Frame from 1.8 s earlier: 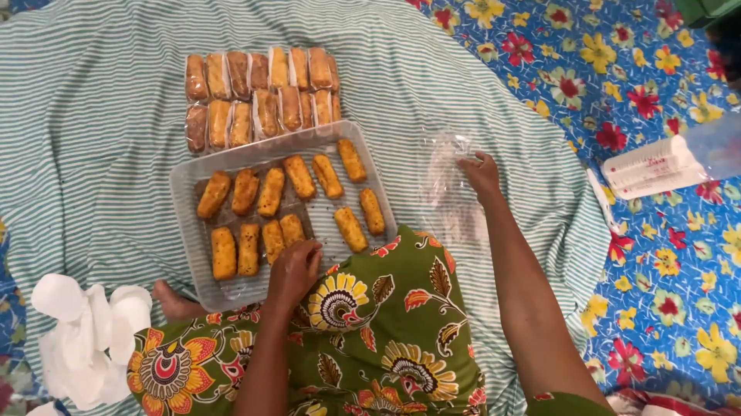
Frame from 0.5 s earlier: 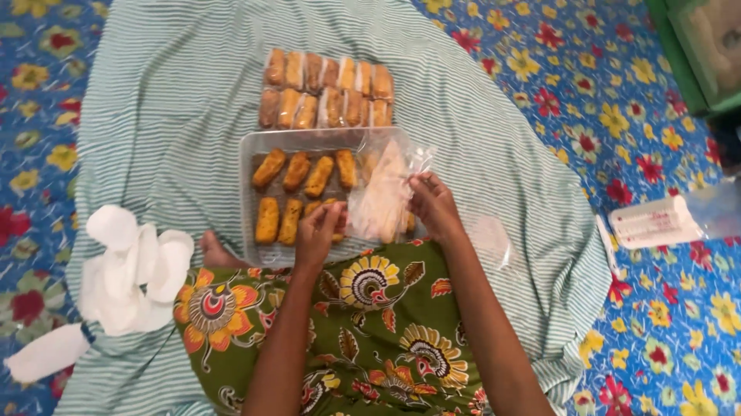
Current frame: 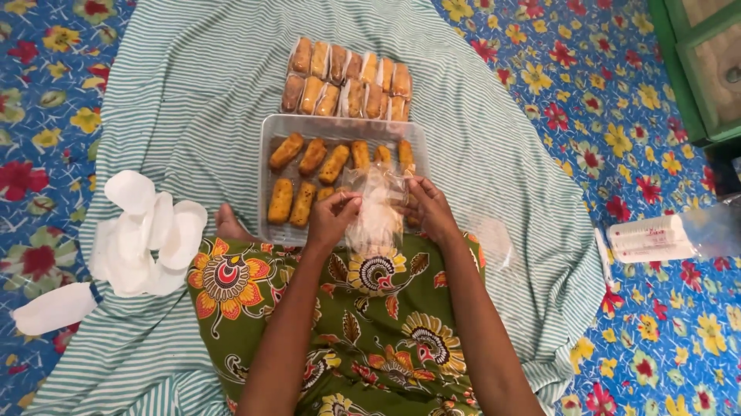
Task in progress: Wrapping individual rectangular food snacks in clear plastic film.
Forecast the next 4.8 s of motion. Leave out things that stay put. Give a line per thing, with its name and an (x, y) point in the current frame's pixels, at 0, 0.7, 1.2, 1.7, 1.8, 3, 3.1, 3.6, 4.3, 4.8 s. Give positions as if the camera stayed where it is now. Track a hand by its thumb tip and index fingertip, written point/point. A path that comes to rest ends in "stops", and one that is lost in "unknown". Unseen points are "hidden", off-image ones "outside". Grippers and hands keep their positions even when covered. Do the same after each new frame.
stack of clear plastic wrappers: (376, 210) (378, 209) (386, 194) (392, 188) (394, 186) (497, 236) stops
single clear plastic wrapper: hidden hidden (349, 185) (334, 172) (328, 170) (328, 178) (329, 177) (361, 181) (391, 171) (419, 167)
left hand: (359, 200)/(359, 196) (355, 196)/(361, 199) (345, 186)/(354, 189) (329, 180)/(337, 180) (316, 182)/(325, 180) (334, 190)/(324, 177) (336, 190)/(327, 177) (362, 195)/(358, 183) (372, 205)/(364, 192) (278, 179)/(273, 170)
right hand: (409, 180)/(408, 178) (413, 181)/(412, 179) (421, 176)/(423, 175) (431, 173)/(431, 175) (437, 173)/(437, 175) (491, 192)/(506, 184) (453, 179)/(458, 165) (372, 197)/(371, 201) (403, 179)/(402, 166) (423, 178)/(434, 163)

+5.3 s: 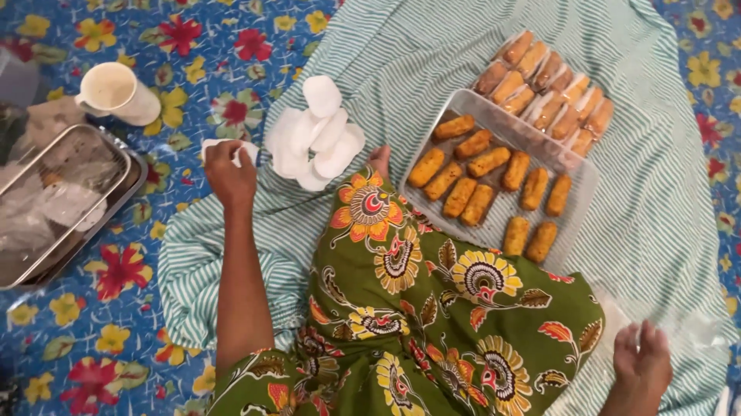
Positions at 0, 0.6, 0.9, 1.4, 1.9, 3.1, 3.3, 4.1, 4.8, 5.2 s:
single clear plastic wrapper: (689, 337) (637, 348) (633, 347) (640, 347) stops
white paper liner: (234, 151) (231, 156) (231, 159) (259, 112) (471, 196) (496, 215) (495, 211) (485, 192) (503, 194) (494, 197)
golden rectangular snack: (515, 236) (515, 236) (515, 236) (515, 236) hidden hidden hidden (516, 237) (512, 235) (533, 222)
left hand: (241, 152)/(240, 145) (209, 160)/(193, 159) (207, 164)/(208, 161) (243, 91)/(239, 88) (479, 168)/(478, 155) (491, 185)/(498, 199) (496, 179)/(501, 192) (482, 158)/(493, 164) (521, 156)/(509, 164) (494, 160)/(489, 168)
right hand: (661, 329)/(655, 331) (633, 374)/(649, 361) (640, 354)/(669, 359) (630, 271)/(653, 269) (525, 226)/(517, 208) (510, 211)/(517, 205) (504, 202)/(521, 189) (503, 245)/(526, 227) (504, 247)/(518, 226) (519, 225)/(544, 200)

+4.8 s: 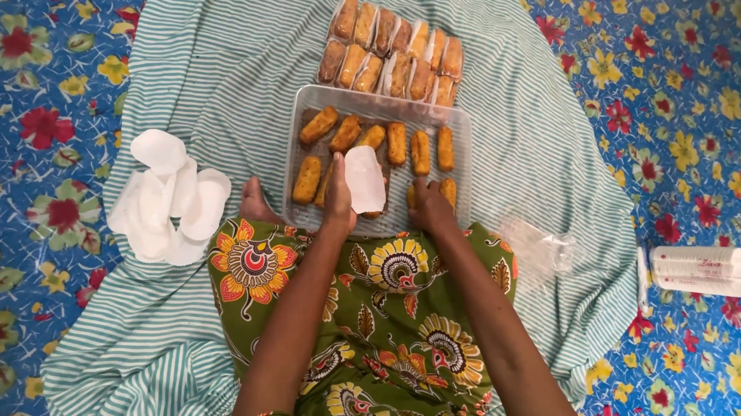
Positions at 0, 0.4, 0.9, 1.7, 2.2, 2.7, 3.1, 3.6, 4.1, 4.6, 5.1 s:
white paper liner: (365, 179) (369, 178) (372, 185) (369, 191) (386, 204) (398, 208) (398, 196) (390, 194) (369, 181) stops
golden rectangular snack: (413, 198) (417, 184) (378, 186) (372, 192) (384, 205) (394, 210) (394, 197) (388, 194) (365, 181) stops
left hand: (348, 144)/(356, 148) (340, 149)/(351, 152) (345, 148)/(370, 147) (346, 151)/(361, 156) (376, 167)/(395, 171) (413, 179)/(424, 185) (398, 224)/(392, 189) (384, 211)/(386, 185) (362, 193)/(360, 173) (355, 195)/(363, 176) (358, 200)/(362, 177)
right hand: (411, 212)/(415, 186) (406, 192)/(418, 158) (373, 191)/(381, 156) (364, 198)/(376, 162) (413, 198)/(413, 176) (402, 215)/(402, 182) (403, 207)/(404, 183) (405, 193)/(404, 183) (413, 188)/(410, 180) (415, 189)/(412, 180) (428, 178)/(412, 176)

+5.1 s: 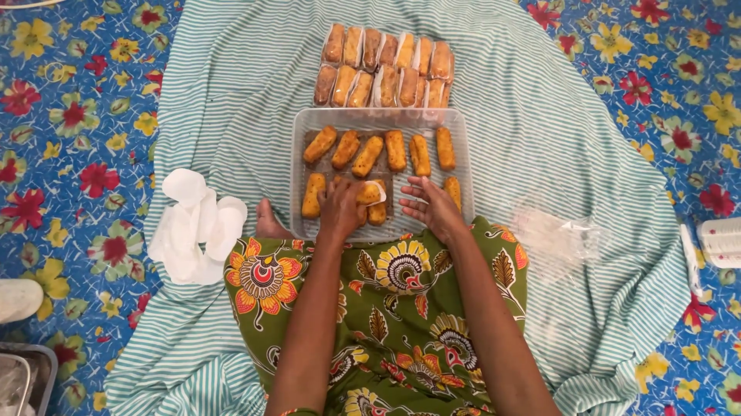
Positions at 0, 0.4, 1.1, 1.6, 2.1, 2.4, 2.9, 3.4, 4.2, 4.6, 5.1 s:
single clear plastic wrapper: (575, 238) (575, 238) (575, 238) (575, 238) (575, 238) (575, 238) (569, 241) (564, 239) (581, 194) (437, 170) (408, 179)
white paper liner: (372, 193) (371, 195) (367, 197) (370, 194) (367, 194) (365, 194) (366, 194) (365, 193) (362, 190) (338, 195) (338, 195)
golden rectangular snack: (368, 193) (368, 196) (365, 197) (368, 193) (365, 194) (363, 195) (364, 195) (363, 194) (361, 191) (337, 197) (337, 197)
left hand: (361, 208)/(362, 186) (370, 193)/(361, 194) (359, 195)/(360, 189) (362, 194)/(363, 187) (367, 197)/(366, 195) (370, 198)/(366, 196) (369, 199)/(366, 199) (368, 198)/(365, 198) (370, 195)/(368, 192) (367, 183)/(379, 176) (386, 192)/(385, 183)
right hand: (422, 178)/(410, 179) (416, 186)/(413, 183) (411, 192)/(413, 180) (413, 193)/(414, 180) (498, 187)/(499, 172) (607, 238)/(629, 237) (581, 252)/(602, 253) (585, 244)/(591, 245) (623, 205)/(617, 208) (485, 169)/(480, 170) (447, 174)/(445, 182)

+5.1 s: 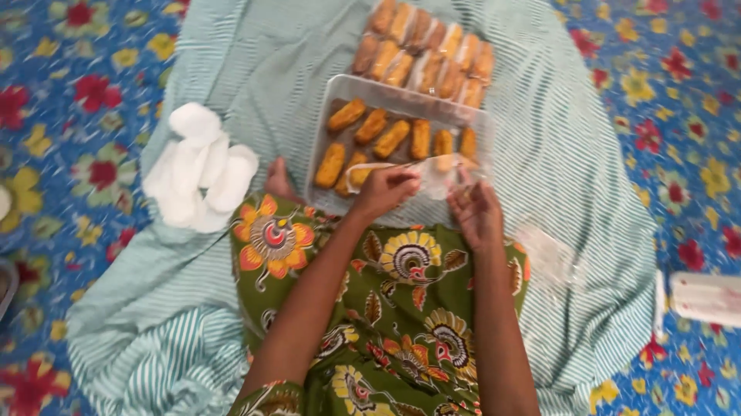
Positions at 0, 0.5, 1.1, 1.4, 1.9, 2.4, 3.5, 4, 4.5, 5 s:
single clear plastic wrapper: (446, 177) (444, 187) (441, 178) (439, 185) (443, 182) (448, 174) (440, 185) (435, 188) (445, 185) (444, 188)
left hand: (418, 185)/(419, 175) (416, 183)/(414, 181) (422, 185)/(406, 176) (413, 186)/(411, 181) (413, 190)/(408, 192) (413, 181)/(407, 195) (417, 184)/(413, 192) (422, 193)/(399, 198) (408, 172)/(413, 189) (424, 183)/(419, 198)
right hand: (483, 181)/(480, 188) (477, 180)/(472, 184) (466, 181)/(467, 185) (459, 183)/(460, 186) (457, 185)/(457, 187) (454, 185)/(453, 187) (449, 185)/(450, 186) (448, 186)/(448, 190) (457, 183)/(469, 185) (423, 195)/(434, 186)

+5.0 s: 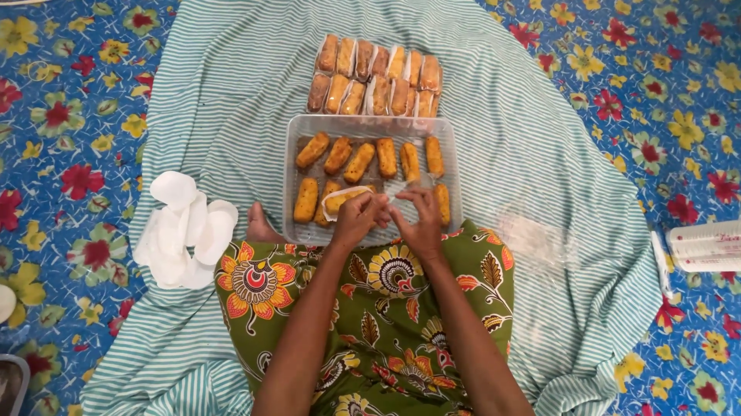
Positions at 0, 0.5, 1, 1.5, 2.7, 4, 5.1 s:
single clear plastic wrapper: (403, 196) (401, 200) (398, 207) (415, 201) (422, 195) (440, 195) (446, 191)
white paper liner: (345, 201) (345, 201) (345, 201) (345, 201) (345, 201) (345, 201) (361, 199)
golden rectangular snack: (344, 202) (344, 202) (344, 202) (344, 202) (344, 202) (344, 202) (360, 199)
left hand: (385, 196)/(385, 211) (390, 198)/(392, 210) (384, 203)/(379, 199) (387, 209)/(395, 204) (382, 202)/(398, 190) (404, 219)/(407, 202) (360, 219)/(352, 182)
right hand: (390, 207)/(397, 197) (393, 208)/(395, 198) (397, 206)/(397, 201) (397, 205)/(396, 196) (455, 170)/(456, 173) (457, 185)/(428, 177) (460, 185)/(428, 178)

